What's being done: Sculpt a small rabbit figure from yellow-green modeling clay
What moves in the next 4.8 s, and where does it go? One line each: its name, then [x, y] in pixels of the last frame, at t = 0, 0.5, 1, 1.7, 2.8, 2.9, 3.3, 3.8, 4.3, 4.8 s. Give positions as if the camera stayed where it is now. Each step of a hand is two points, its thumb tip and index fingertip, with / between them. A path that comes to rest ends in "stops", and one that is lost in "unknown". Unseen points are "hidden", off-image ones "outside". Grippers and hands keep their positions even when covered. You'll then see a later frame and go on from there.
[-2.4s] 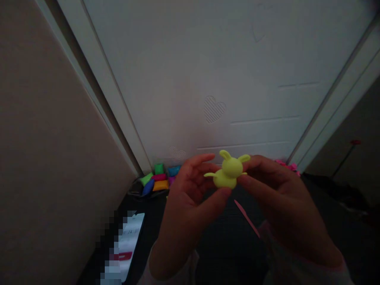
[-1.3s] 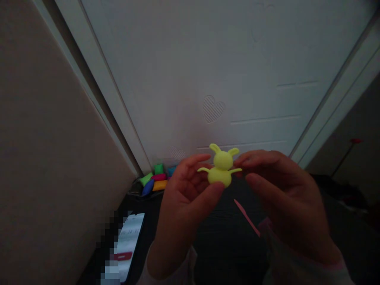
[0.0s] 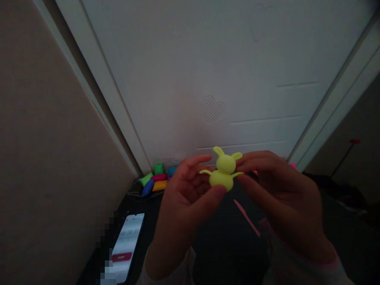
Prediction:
yellow-green clay rabbit figure: [223, 173] [224, 173] [223, 172] [224, 172] [231, 172] [232, 173] [222, 169] stops
left hand: [226, 187]/[213, 158] [226, 187]/[212, 158] [226, 188]/[212, 158] [227, 188]/[212, 158] [234, 191]/[220, 159] [235, 191]/[220, 159] [227, 187]/[211, 156] [221, 183]/[206, 154] stops
right hand: [238, 180]/[237, 174] [239, 179]/[239, 173] [242, 175]/[239, 171] [240, 175]/[240, 172] [241, 176]/[237, 163] [240, 176]/[237, 163] [252, 169]/[242, 157] [238, 174]/[236, 166] stops

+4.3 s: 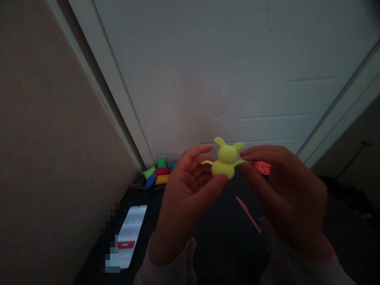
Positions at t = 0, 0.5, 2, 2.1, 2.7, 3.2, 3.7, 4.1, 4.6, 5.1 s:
yellow-green clay rabbit figure: hidden hidden [216, 224] [214, 229] [209, 237] [210, 241] [209, 242] [208, 242] [210, 234] [213, 241]
left hand: [229, 176]/[215, 148] [229, 177]/[215, 148] [191, 219]/[188, 212] [195, 217]/[192, 210] [201, 215]/[198, 211] [201, 217]/[200, 215] [201, 217]/[201, 216] [202, 218]/[201, 218] [180, 215]/[181, 209] [191, 224]/[190, 214]
right hand: [243, 170]/[243, 161] [244, 170]/[241, 163] [211, 207]/[209, 205] [210, 210]/[207, 206] [207, 217]/[206, 210] [207, 218]/[207, 211] [207, 217]/[207, 212] [207, 217]/[206, 212] [208, 213]/[217, 211] [214, 206]/[220, 214]

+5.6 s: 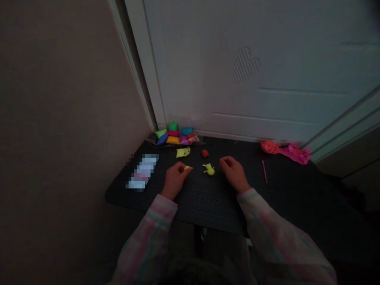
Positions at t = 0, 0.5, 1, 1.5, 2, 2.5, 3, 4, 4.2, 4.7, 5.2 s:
yellow-green clay lump: [187, 168] [192, 171] [196, 173] [192, 173] [193, 173] [186, 169] [184, 169] [186, 171] stops
left hand: [192, 168]/[188, 173] [195, 169]/[194, 172] [201, 177]/[203, 172] [200, 178]/[199, 175] [200, 178]/[199, 175] [192, 169]/[190, 168] [186, 170]/[191, 167] [189, 172]/[191, 168] [189, 172]/[190, 167] [184, 166]/[186, 159] [180, 162]/[181, 158]
right hand: [220, 159]/[219, 163] [198, 179]/[198, 171] [199, 179]/[198, 175] [199, 181]/[196, 178] [200, 179]/[199, 176] [197, 183]/[196, 182] [195, 188]/[197, 188] [196, 186]/[192, 186] [194, 187]/[194, 186] [198, 180]/[193, 181] [199, 179]/[196, 178]

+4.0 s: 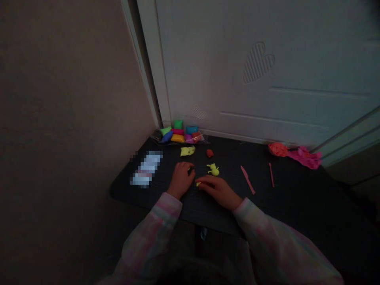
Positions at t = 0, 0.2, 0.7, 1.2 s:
tiny yellow-green clay piece: [198, 184] [198, 185] [202, 182] [203, 177]
left hand: [193, 171]/[195, 167] [193, 171]/[194, 166] [189, 164]/[190, 158] [184, 161]/[185, 157]
right hand: [200, 186]/[196, 185] [198, 187]/[197, 185] [203, 179]/[197, 180] [203, 179]/[201, 177]

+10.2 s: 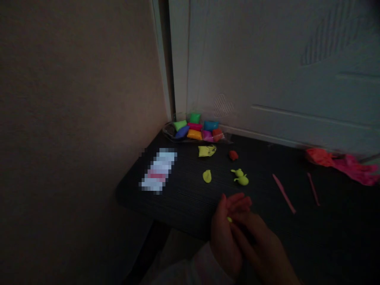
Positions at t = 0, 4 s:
tiny yellow-green clay piece: [230, 220] [267, 212]
left hand: [224, 195]/[241, 195] outside
right hand: [233, 225]/[227, 221] outside

